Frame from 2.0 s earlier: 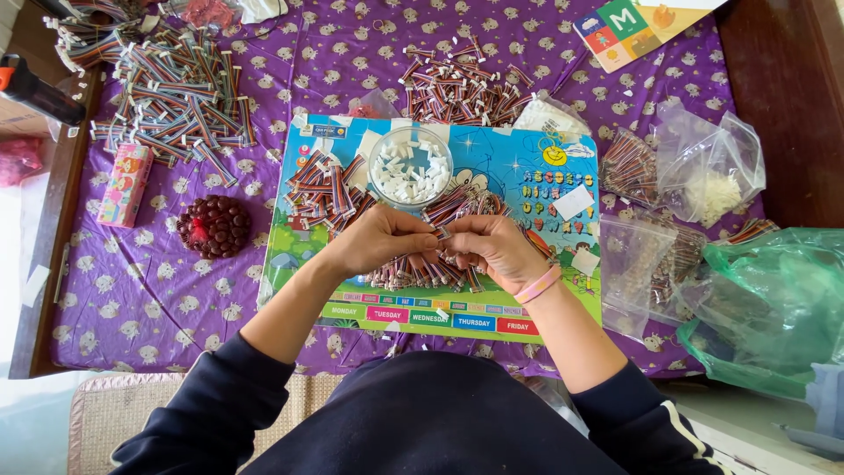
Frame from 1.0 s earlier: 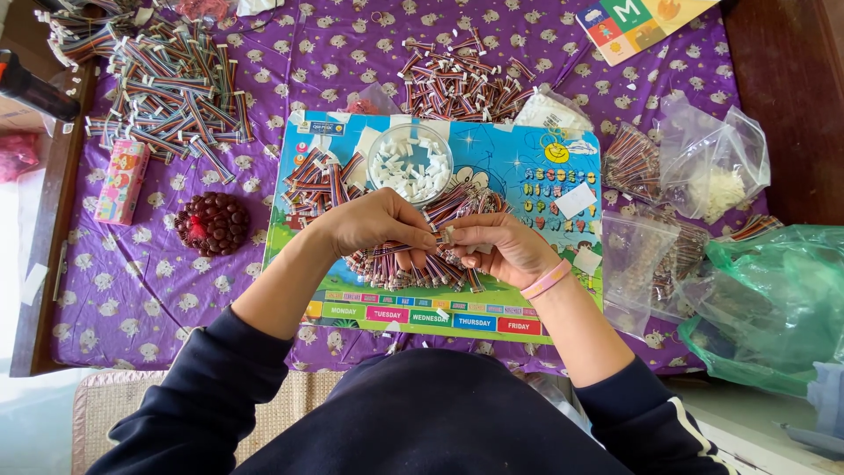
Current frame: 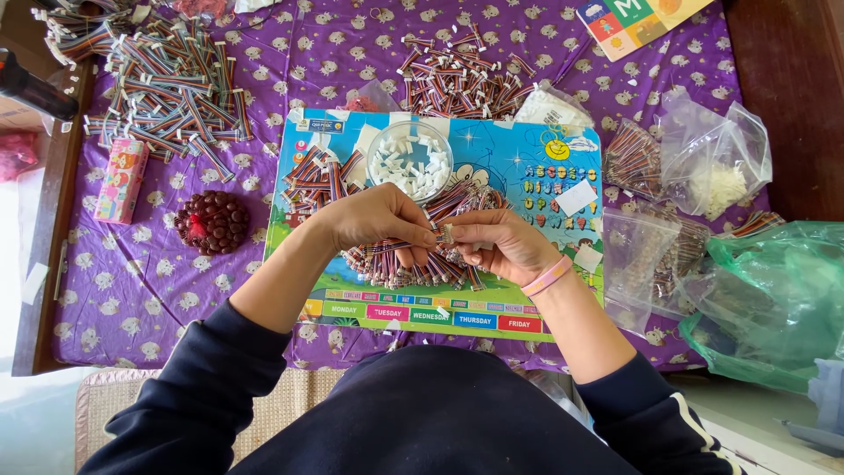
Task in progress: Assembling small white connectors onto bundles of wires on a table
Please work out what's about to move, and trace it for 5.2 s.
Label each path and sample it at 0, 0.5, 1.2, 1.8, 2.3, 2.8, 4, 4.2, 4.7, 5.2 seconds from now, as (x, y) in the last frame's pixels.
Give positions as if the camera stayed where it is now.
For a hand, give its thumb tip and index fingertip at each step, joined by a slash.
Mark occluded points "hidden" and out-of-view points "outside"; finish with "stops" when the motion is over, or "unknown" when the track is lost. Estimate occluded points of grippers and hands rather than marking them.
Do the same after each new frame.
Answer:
left hand: (433, 245)/(437, 246) (430, 245)/(434, 250) (428, 222)/(431, 241) (435, 225)/(438, 241) (428, 234)/(430, 249) (427, 226)/(418, 239) (435, 240)/(430, 241) (445, 258)/(445, 249) (459, 230)/(464, 238) (459, 233)/(464, 244)
right hand: (457, 236)/(447, 223) (444, 237)/(439, 228) (446, 232)/(442, 222) (449, 235)/(444, 225) (435, 236)/(434, 228) (434, 233)/(434, 225) (445, 232)/(440, 251) (447, 242)/(442, 258) (450, 259)/(448, 264) (466, 245)/(451, 218)

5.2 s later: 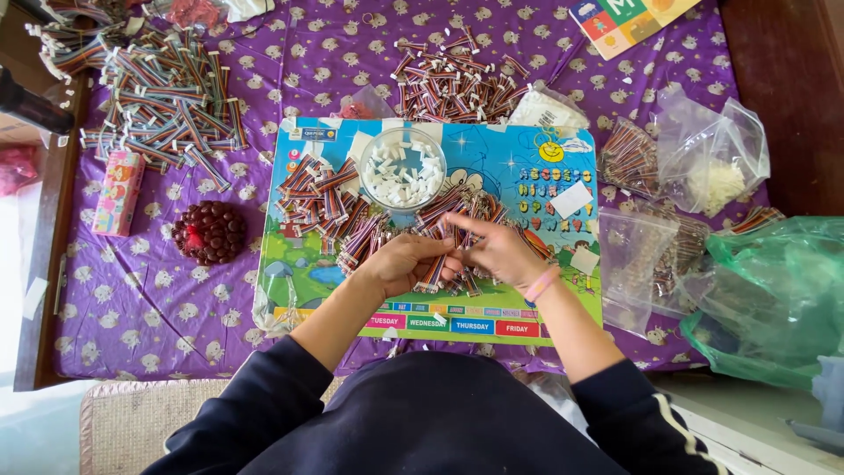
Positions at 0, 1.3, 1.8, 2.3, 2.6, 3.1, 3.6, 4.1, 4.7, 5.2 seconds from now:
short multicolored ribbon wire: (439, 265) (427, 202) (449, 212) (450, 218) (439, 224) (437, 228) (439, 240) (440, 246) (431, 246) (433, 258)
handful of small white connectors: hidden hidden hidden hidden (469, 217) (459, 225) (467, 244) (470, 255) (469, 253) hidden
left hand: (454, 242)/(459, 252) (439, 175)/(447, 181) (454, 225)/(457, 232) (454, 225)/(456, 232) (447, 214)/(450, 222) (443, 227)/(446, 227) (440, 244)/(448, 244) (438, 247)/(447, 248) (426, 256)/(431, 257) (429, 266)/(432, 266)
right hand: (461, 254)/(445, 227) (454, 199)/(445, 202) (448, 195)/(444, 206) (447, 191)/(446, 210) (466, 197)/(447, 192) (460, 221)/(448, 205) (453, 229)/(442, 217) (452, 241)/(442, 229) (451, 241)/(441, 230) (446, 257)/(440, 246)

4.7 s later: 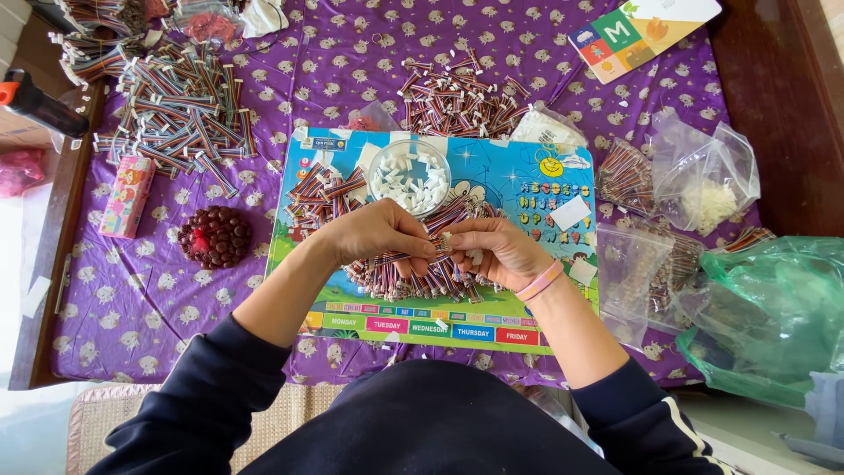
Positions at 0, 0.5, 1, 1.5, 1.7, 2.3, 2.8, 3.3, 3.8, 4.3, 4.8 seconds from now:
short multicolored ribbon wire: (438, 247) (440, 258) (449, 269) (462, 266) (447, 252) (445, 243) (440, 231) hidden hidden hidden hidden
left hand: (434, 256)/(438, 257) (436, 265)/(439, 266) (445, 269)/(448, 273) (450, 251)/(458, 266) (439, 249)/(445, 266) (440, 242)/(438, 260) (446, 230)/(435, 233) (410, 208)/(404, 213) (440, 249)/(439, 249) (458, 234)/(459, 221) (459, 235)/(469, 243)
right hand: (457, 244)/(447, 233) (452, 258)/(446, 247) (455, 263)/(453, 253) (459, 242)/(458, 234) (456, 247)/(454, 238) (449, 245)/(449, 237) (455, 235)/(454, 228) (473, 219)/(463, 223) (487, 238)/(485, 224) (457, 254)/(448, 257) (471, 232)/(464, 248)

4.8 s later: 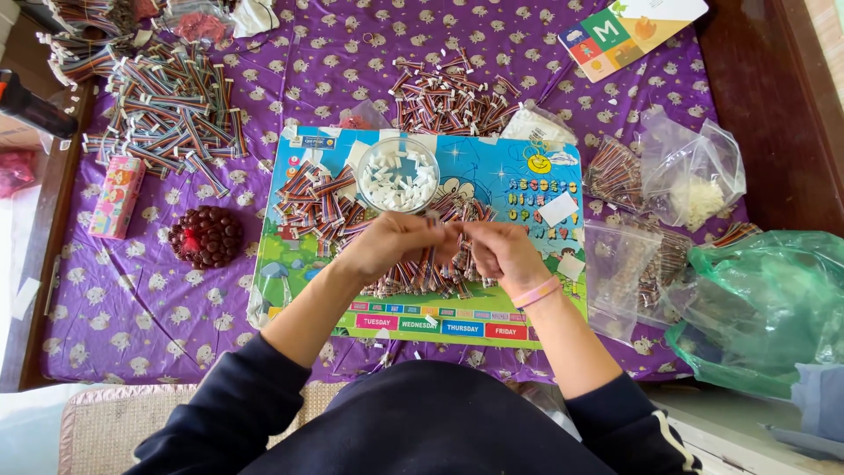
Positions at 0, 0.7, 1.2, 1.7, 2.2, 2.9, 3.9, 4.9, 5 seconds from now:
short multicolored ribbon wire: (451, 235) (439, 236) (446, 250) (446, 257) (444, 257) (441, 255) (439, 251) (430, 243) (434, 239)
left hand: (445, 231)/(455, 239) (436, 232)/(442, 239) (447, 255)/(454, 258) (443, 251)/(447, 255) (434, 251)/(435, 255) (435, 251)/(436, 256) (435, 247)/(437, 260) (429, 241)/(432, 255) (430, 240)/(432, 253)
right hand: (457, 228)/(450, 244) (467, 228)/(449, 218) (455, 233)/(438, 226) (456, 241)/(445, 234) (456, 244)/(446, 235) (454, 245)/(445, 235) (439, 243)/(439, 237) stops

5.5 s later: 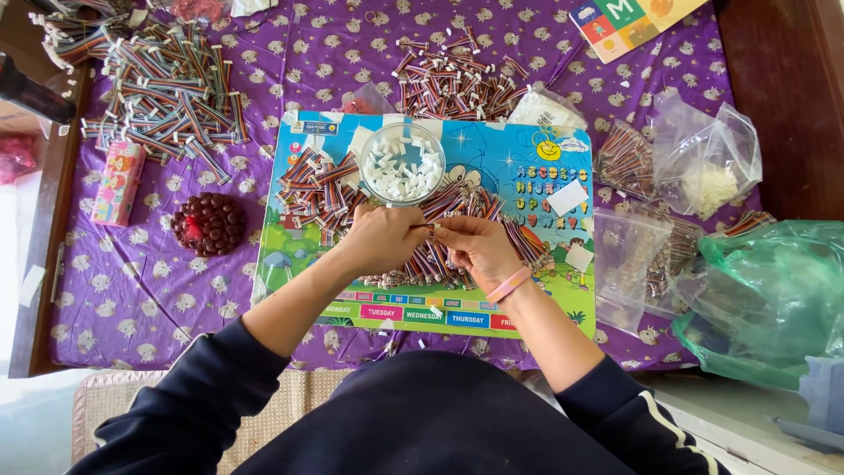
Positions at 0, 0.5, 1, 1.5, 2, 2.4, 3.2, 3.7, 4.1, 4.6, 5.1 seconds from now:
short multicolored ribbon wire: hidden hidden hidden (481, 213) (470, 208) (456, 215) (463, 238) (451, 255) (450, 252) stops
left hand: (427, 227)/(420, 239) (421, 231)/(414, 242) (384, 214)/(378, 215) (446, 222)/(443, 223) (459, 235)/(458, 242) (464, 229)/(469, 236) (460, 228)/(462, 236) (454, 245)/(459, 251) (448, 241)/(456, 248) (441, 238)/(442, 245) (442, 236)/(440, 242)
right hand: (435, 228)/(434, 226) (431, 238)/(426, 238) (458, 227)/(454, 233) (473, 229)/(483, 247) (463, 228)/(466, 241) (450, 246)/(454, 252) (459, 202)/(452, 213) (459, 225)/(451, 214) (459, 237)/(446, 218) (461, 229)/(451, 219) (461, 228)/(452, 215)

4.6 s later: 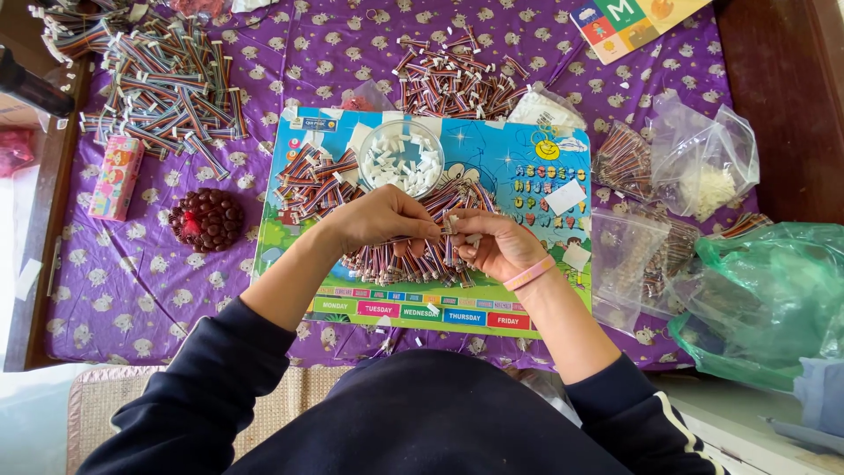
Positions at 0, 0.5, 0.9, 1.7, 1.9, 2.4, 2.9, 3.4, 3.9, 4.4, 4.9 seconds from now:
short multicolored ribbon wire: (447, 247) (446, 244) (445, 243) (424, 227) (425, 234) (435, 234) (430, 221) hidden hidden hidden hidden
short multicolored ribbon wire: hidden hidden hidden hidden hidden hidden hidden hidden (466, 228) (467, 237) (455, 253)
left hand: (437, 234)/(438, 241) (437, 232)/(436, 238) (433, 230)/(435, 232) (431, 212)/(434, 230) (433, 217)/(437, 235) (433, 224)/(436, 237) (430, 227)/(425, 236) (395, 206)/(394, 204) (448, 246)/(444, 252) (455, 239)/(455, 244) (444, 240)/(451, 263)
right hand: (458, 226)/(447, 216) (458, 225)/(449, 211) (455, 227)/(447, 215) (448, 227)/(444, 215) (446, 229)/(445, 218) (437, 230)/(438, 220) (434, 226)/(436, 220) (438, 265)/(459, 260) (461, 243)/(476, 254) (459, 249)/(458, 261) (458, 262)/(459, 277)

